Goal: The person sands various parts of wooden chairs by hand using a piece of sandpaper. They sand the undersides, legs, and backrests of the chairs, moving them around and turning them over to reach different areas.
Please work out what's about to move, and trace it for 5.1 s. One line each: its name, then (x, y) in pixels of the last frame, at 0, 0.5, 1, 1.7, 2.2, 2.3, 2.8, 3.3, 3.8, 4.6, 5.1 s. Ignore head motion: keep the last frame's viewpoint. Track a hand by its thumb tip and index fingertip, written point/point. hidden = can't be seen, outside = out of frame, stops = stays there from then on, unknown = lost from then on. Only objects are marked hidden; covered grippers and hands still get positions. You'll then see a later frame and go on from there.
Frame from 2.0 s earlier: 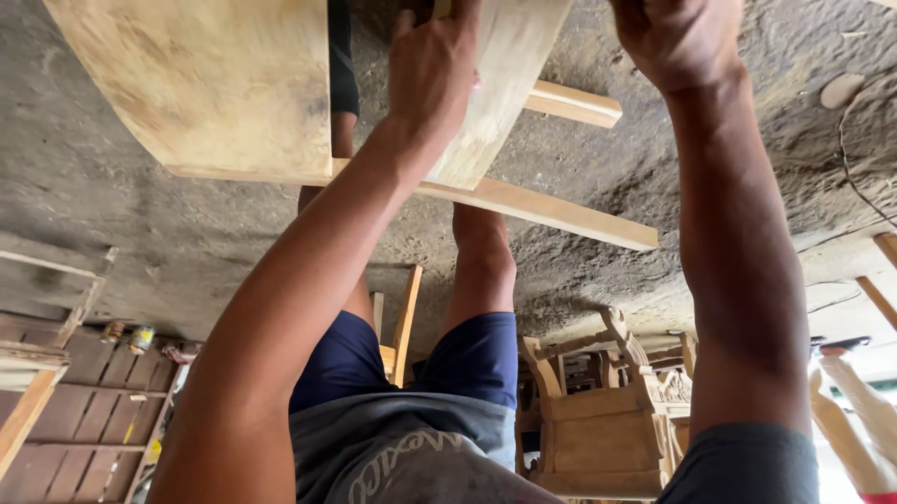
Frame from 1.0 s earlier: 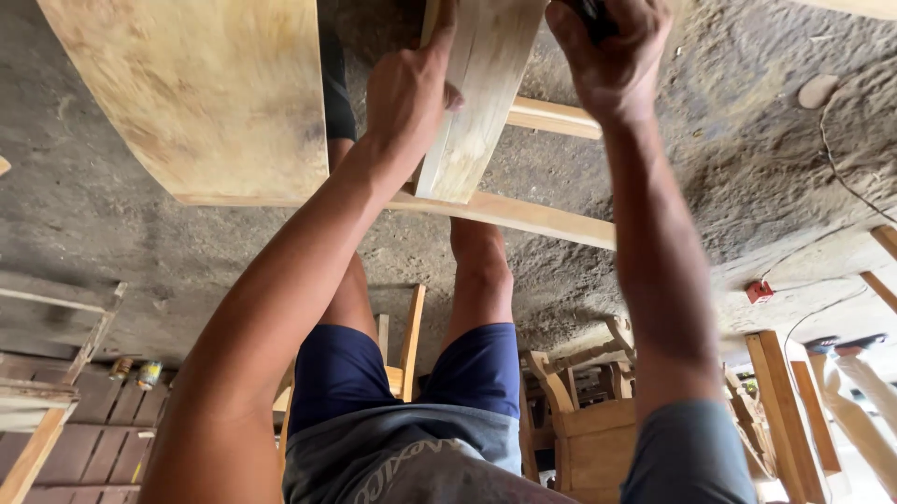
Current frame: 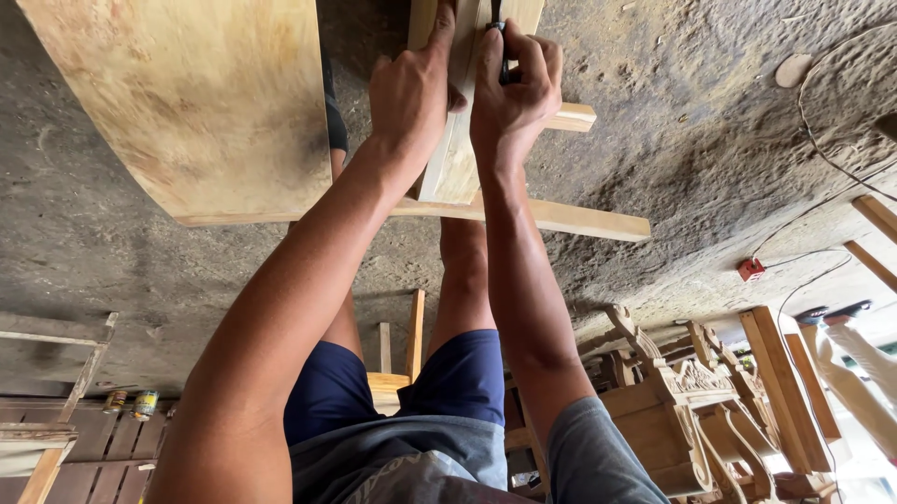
metal chisel with dark handle: (498, 24) (492, 12) (523, 44) (493, 40) (582, 171) (576, 194) (538, 223) (519, 106) (493, 41) (505, 46) (507, 51)
left hand: (452, 70)/outside (452, 56)/outside (446, 68)/outside (443, 57)/(445, 6) (487, 114)/(488, 71) (518, 143)/(524, 118) (530, 172)/(522, 177) (449, 81)/(440, 18) (431, 65)/outside (439, 65)/(436, 9) (439, 62)/(436, 8)
right hand: (497, 33)/(505, 23) (484, 14)/(496, 13) (519, 50)/(530, 46) (491, 25)/(503, 17) (558, 189)/(577, 165) (554, 212)/(576, 186) (556, 231)/(563, 204) (524, 135)/(536, 95) (494, 70)/(504, 32) (503, 51)/(498, 28) (502, 36)/(490, 45)

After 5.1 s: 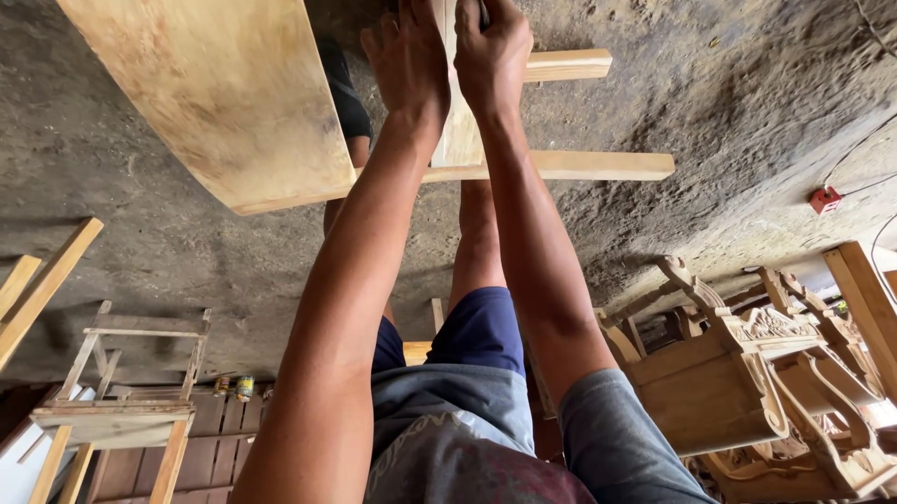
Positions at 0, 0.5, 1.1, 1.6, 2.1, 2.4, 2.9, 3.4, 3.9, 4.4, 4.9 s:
metal chisel with dark handle: (479, 10) (479, 5) (477, 1) (481, 12) (473, 19) (469, 21) outside outside (472, 16) outside (470, 6)
right hand: outside/(464, 8) outside/(463, 4) (476, 2)/outside outside/(462, 12) (473, 26)/(466, 3) (471, 17)/outside outside outside (479, 44)/outside (468, 7)/outside (466, 6)/outside

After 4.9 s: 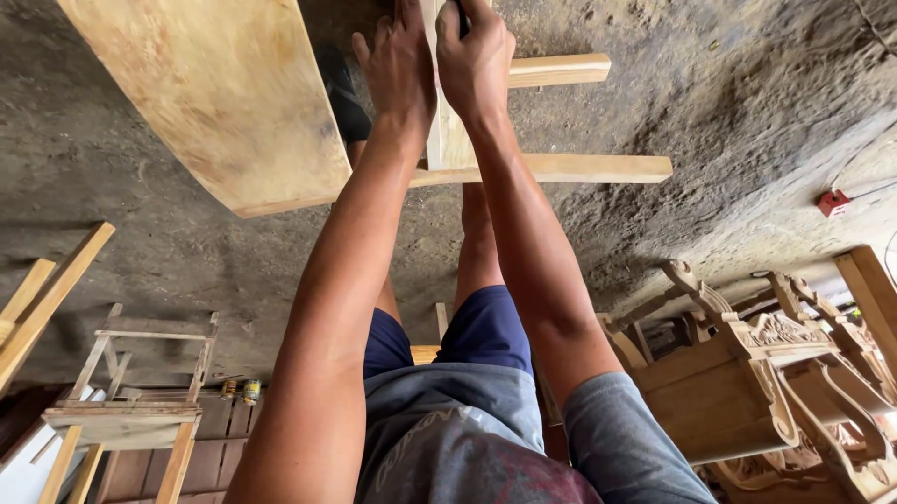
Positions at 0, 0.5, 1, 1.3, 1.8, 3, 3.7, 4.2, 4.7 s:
metal chisel with dark handle: (458, 11) (488, 45) (470, 25) (463, 16) (478, 51) (474, 29) (463, 12) (526, 140) (533, 181)
left hand: (420, 36)/outside (417, 59)/(402, 4) (430, 65)/outside (415, 47)/outside (421, 57)/(405, 2) (414, 46)/(410, 5) (409, 41)/outside unknown
right hand: (454, 11)/(447, 3) (497, 19)/(483, 14) (457, 8)/(456, 29) (452, 1)/(447, 21) (486, 10)/(469, 21) (457, 5)/(450, 34) (461, 12)/outside (529, 153)/(535, 137) (538, 196)/(546, 180)

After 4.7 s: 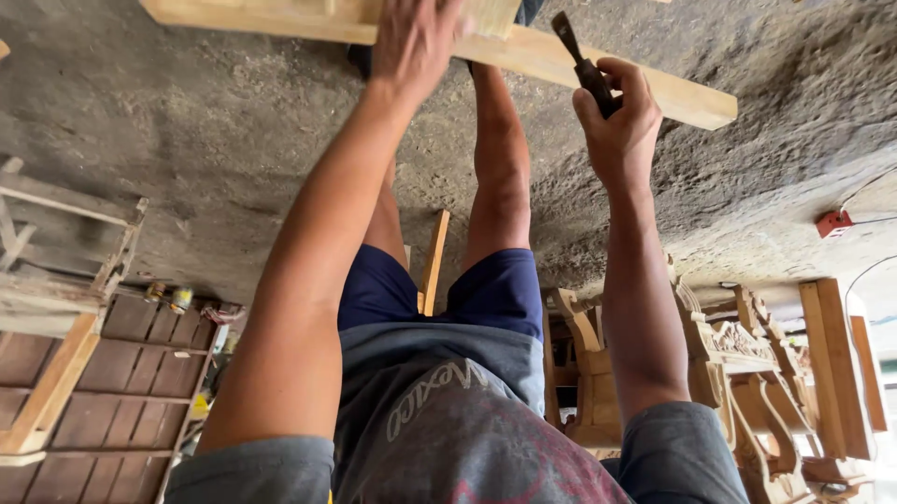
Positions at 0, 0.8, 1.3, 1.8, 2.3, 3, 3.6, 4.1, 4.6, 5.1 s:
metal chisel with dark handle: (584, 67) (542, 94) (592, 169) (596, 196) (493, 268) (549, 464) (497, 486) (485, 487) (493, 481) (524, 470)
right hand: (585, 91)/(602, 69) (539, 138)/(556, 111) (608, 195)/(622, 175) (619, 228)/(635, 208) (502, 333)/(525, 317) outside/(550, 488) outside outside/(486, 498) (489, 493)/(488, 485) (519, 491)/(520, 483)

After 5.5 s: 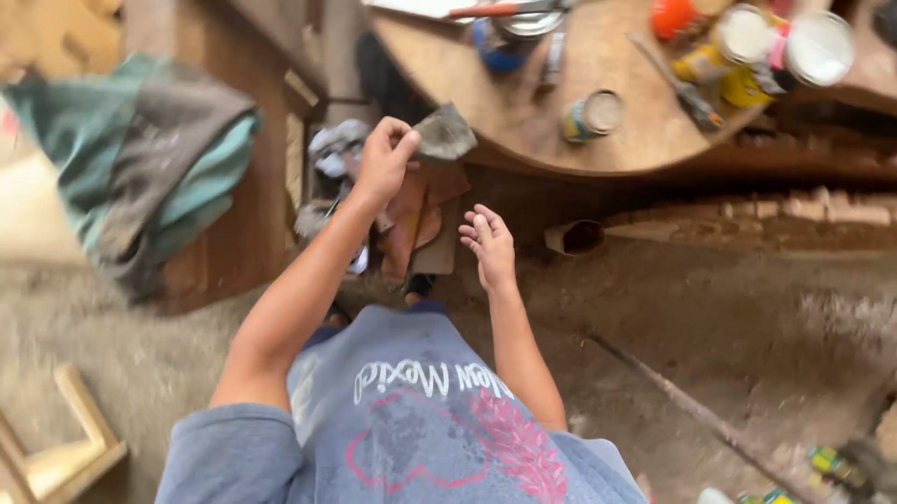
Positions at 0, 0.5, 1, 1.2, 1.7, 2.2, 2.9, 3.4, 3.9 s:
gray piece of sandpaper: (443, 134) (209, 324) outside outside outside outside outside outside outside
left hand: (416, 135)/(412, 139) (196, 355)/(161, 330) outside outside outside outside outside outside outside
right hand: (482, 213)/(479, 201) (243, 305)/(241, 293) (6, 469)/outside outside outside outside outside outside outside

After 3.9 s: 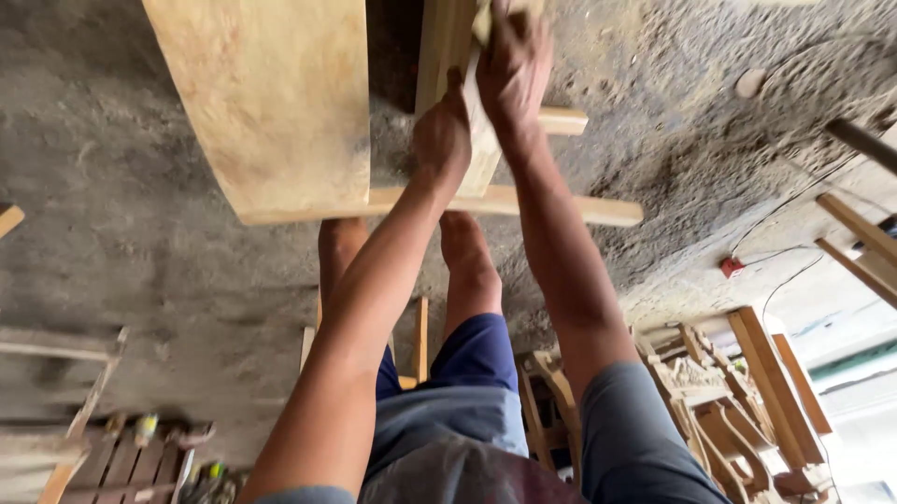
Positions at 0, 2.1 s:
left hand: (450, 97)/(453, 98) (455, 103)/(460, 44)
right hand: (489, 23)/outside (497, 69)/(489, 62)

